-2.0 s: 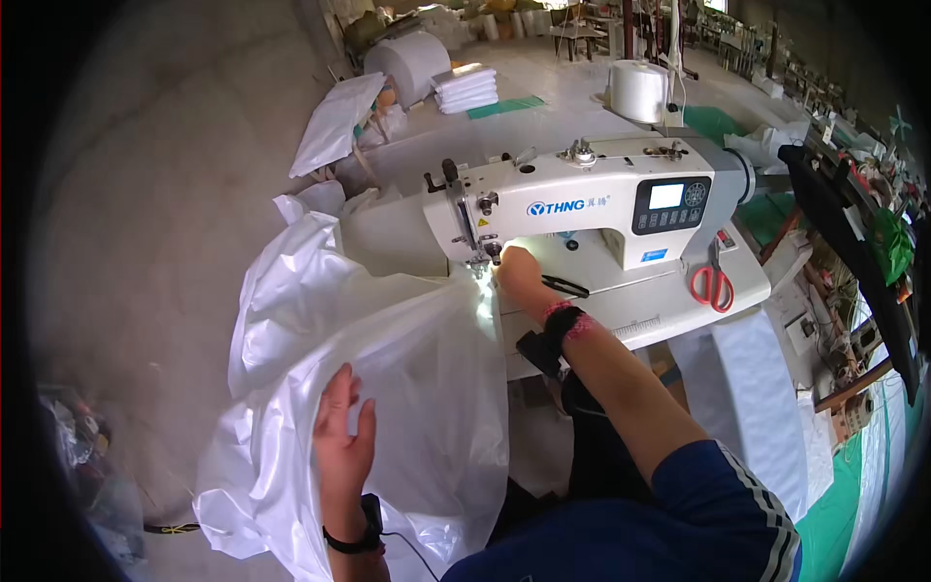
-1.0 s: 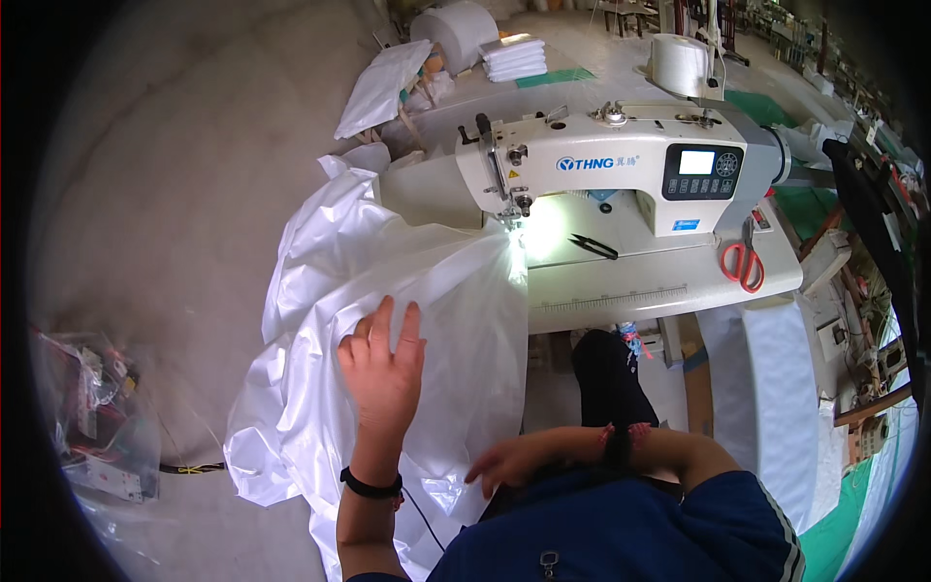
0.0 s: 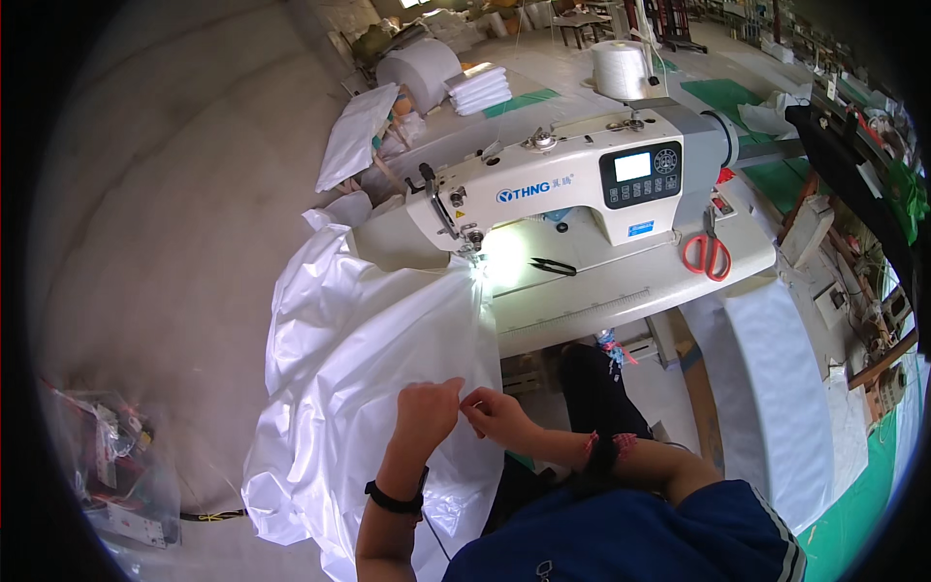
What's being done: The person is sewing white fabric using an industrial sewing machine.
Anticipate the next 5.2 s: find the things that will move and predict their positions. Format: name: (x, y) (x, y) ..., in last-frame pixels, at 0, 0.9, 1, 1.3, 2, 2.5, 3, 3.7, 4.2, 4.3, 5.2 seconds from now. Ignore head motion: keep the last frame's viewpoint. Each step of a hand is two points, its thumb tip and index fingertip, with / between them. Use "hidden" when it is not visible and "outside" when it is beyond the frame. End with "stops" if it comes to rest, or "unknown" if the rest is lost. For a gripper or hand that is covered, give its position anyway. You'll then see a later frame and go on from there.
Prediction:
left hand: (457, 393)/(457, 380) (479, 337)/(474, 341) (479, 306)/(475, 311) (476, 284)/(474, 280) (482, 288)/(484, 275) (479, 289)/(483, 272) (482, 288)/(484, 276) (484, 285)/(486, 279) (481, 284)/(484, 278) (478, 283)/(480, 281) (468, 306)/(472, 292)
right hand: (465, 409)/(464, 411) (474, 371)/(469, 386) (475, 371)/(470, 386) (503, 339)/(515, 339) (497, 264)/(504, 267) (494, 266)/(502, 266) (494, 280)/(496, 279) (494, 271)/(502, 272) (492, 293)/(495, 290) (488, 287)/(497, 282) (481, 299)/(484, 300)

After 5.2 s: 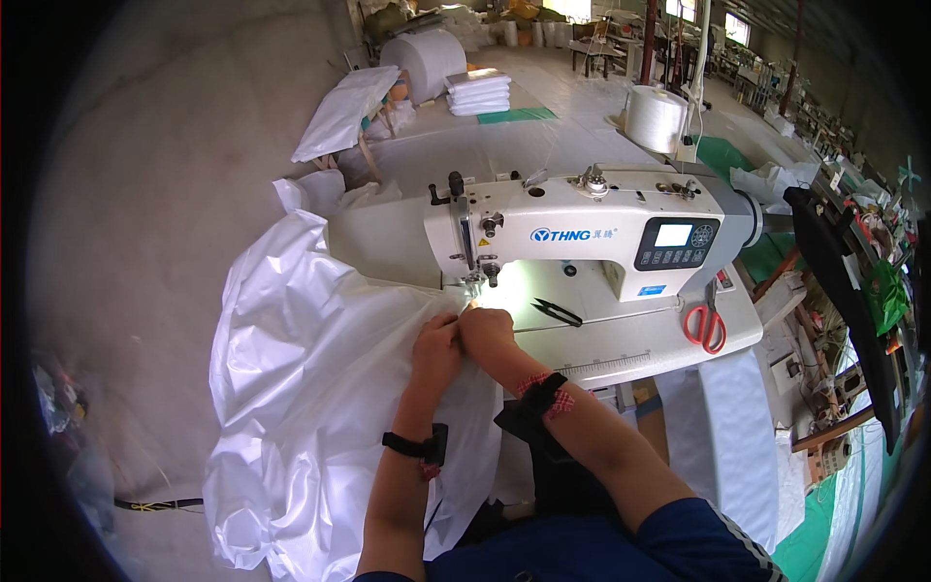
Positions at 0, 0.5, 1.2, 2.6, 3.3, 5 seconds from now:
white woven fabric bag: (337, 396) (344, 399) (347, 396) (337, 371) (322, 390) (340, 425)
left hand: (456, 336)/(462, 321) (462, 328)/(472, 314) (435, 386)/(425, 362) (310, 373)/(296, 364) (362, 456)/(341, 446) (429, 524)/(431, 518)
right hand: (469, 330)/(471, 330) (490, 392)/(492, 382) (487, 372)/(488, 358) (426, 476)/(425, 472) (436, 492)/(441, 470) (467, 525)/(472, 508)

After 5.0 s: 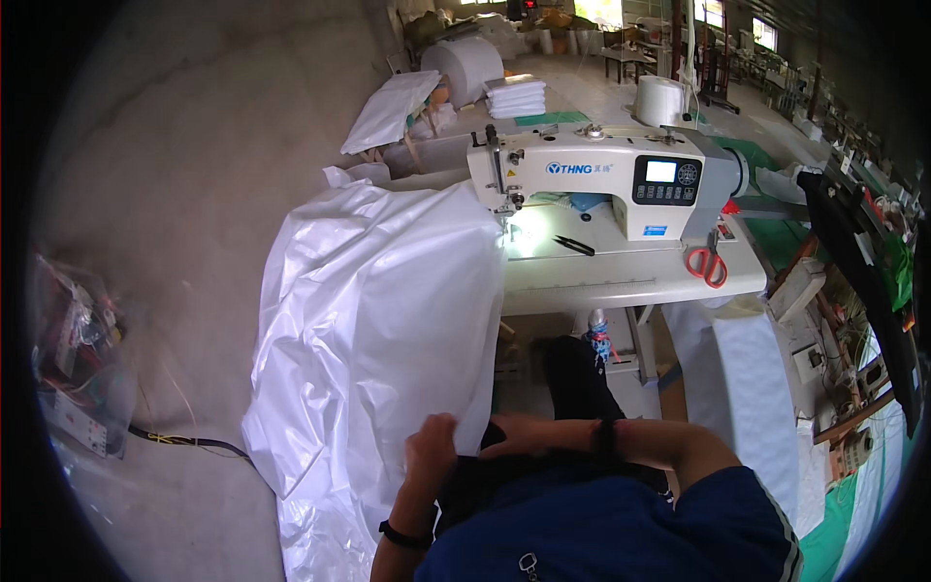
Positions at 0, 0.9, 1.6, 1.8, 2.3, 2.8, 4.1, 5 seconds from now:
white woven fabric bag: (381, 327) (378, 336) (388, 323) (392, 328) (390, 315) (396, 296) (386, 277) (395, 275)
left hand: (448, 428)/(451, 422) (456, 420)/(464, 416) (480, 443)/(466, 447) (500, 451)/(486, 452) (501, 422)/(489, 421) (505, 368)/(497, 366) (422, 318)/(417, 302) (456, 371)/(442, 358)
right hand: (485, 443)/(491, 433) (456, 464)/(464, 465) (456, 416)/(452, 406) (509, 331)/(517, 321) (505, 313)/(515, 285) (504, 323)/(515, 292) (508, 334)/(506, 339) (549, 316)/(525, 318)

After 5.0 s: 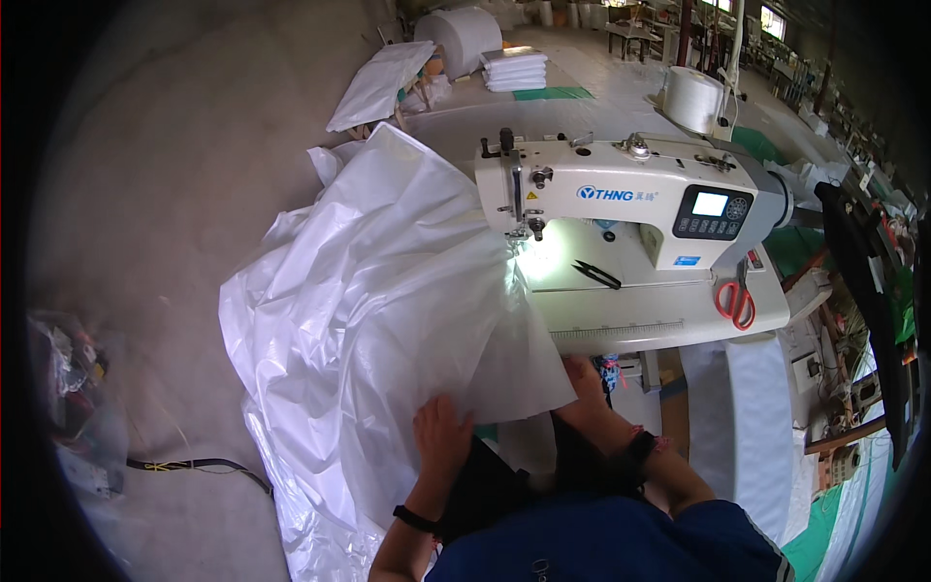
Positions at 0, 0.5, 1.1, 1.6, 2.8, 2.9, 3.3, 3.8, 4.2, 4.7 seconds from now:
white woven fabric bag: (386, 306) (395, 315) (415, 319) (405, 325) (371, 307) (369, 308) (382, 322) (376, 313) (372, 307) (369, 290)
left hand: (459, 411)/(442, 398) (456, 445)/(451, 427) (499, 393)/(489, 400) (548, 404)/(545, 385) (472, 390)/(466, 392) (472, 399)/(469, 399) (516, 411)/(514, 386) (496, 408)/(495, 389) (400, 337)/(383, 314) (389, 284)/(375, 266)
right hand: (564, 357)/(536, 356) (530, 390)/(529, 384) (519, 329)/(517, 307) (563, 356)/(574, 349) (431, 424)/(427, 410) (430, 441)/(426, 429) (529, 338)/(537, 332) (515, 353)/(528, 319) (512, 341)/(523, 310) (509, 295)/(513, 282)

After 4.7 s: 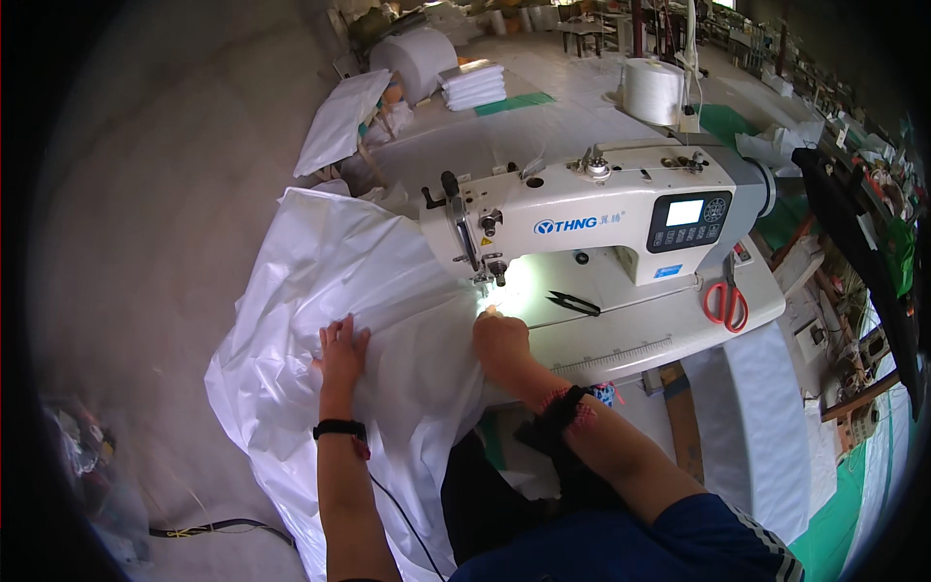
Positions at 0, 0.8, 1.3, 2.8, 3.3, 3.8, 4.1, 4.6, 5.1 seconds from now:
white woven fabric bag: (346, 349) (337, 368) (342, 371) (328, 366) (326, 367) (334, 364) (343, 398) (329, 449) (181, 444)
black thread snips: (575, 303) (575, 303) (575, 303) (558, 299) (483, 314) (486, 303) (504, 315) (504, 315) (492, 313)
left hand: (367, 337)/(350, 320) (482, 386)/(477, 374) (438, 366)/(430, 351) (452, 308)/(442, 289) (419, 318)/(415, 316) (398, 368)/(398, 364) (326, 540)/(327, 534) (341, 539)/(330, 538) (123, 484)/(106, 481)
right hand: (486, 334)/(489, 320) (453, 431)/(446, 427) (517, 416)/(498, 419) (573, 314)/(575, 303) (500, 328)/(501, 316) (497, 321)/(501, 311) (400, 328)/(416, 317) (416, 521)/(406, 518) (492, 333)/(499, 310)

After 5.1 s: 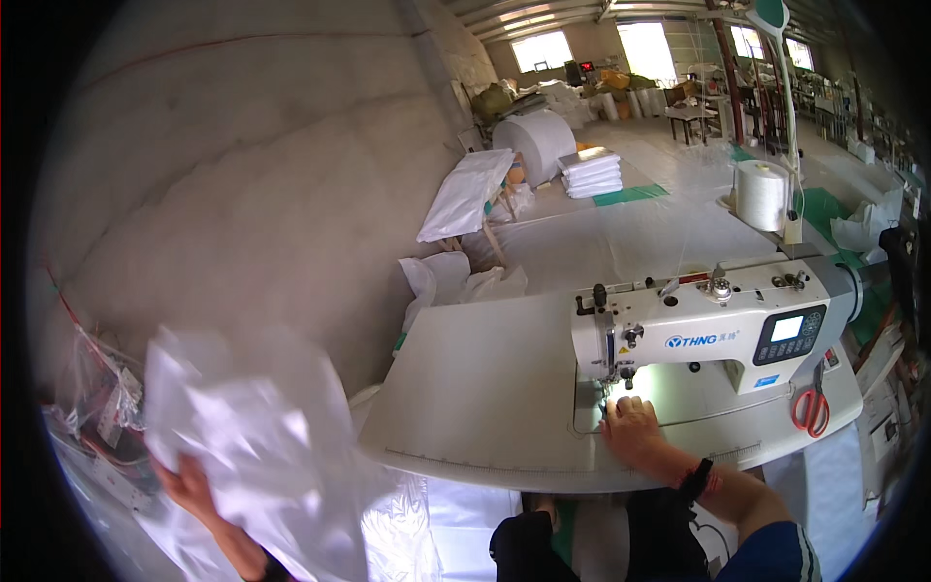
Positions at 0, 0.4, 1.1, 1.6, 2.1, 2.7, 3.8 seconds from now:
white woven fabric bag: (255, 451) (340, 206) (444, 284) stops
black thread snips: (607, 409) (607, 408) (653, 403) stops
white woven fabric sheet: (465, 531) (465, 531) (465, 531) (465, 531) (447, 532) (376, 557) outside
left hand: (184, 464)/(164, 452) (469, 312)/(465, 286) (453, 534)/(443, 536) (506, 495)/(498, 496) (419, 515)/(423, 518) (415, 526)/(420, 522) (272, 465)/(265, 457)
right hand: (604, 427)/(613, 407) (610, 421)/(617, 410) (589, 487)/(579, 456) (597, 494)/(579, 461) (589, 489)/(571, 458) (456, 538)/(455, 541) (770, 490)/(770, 485)

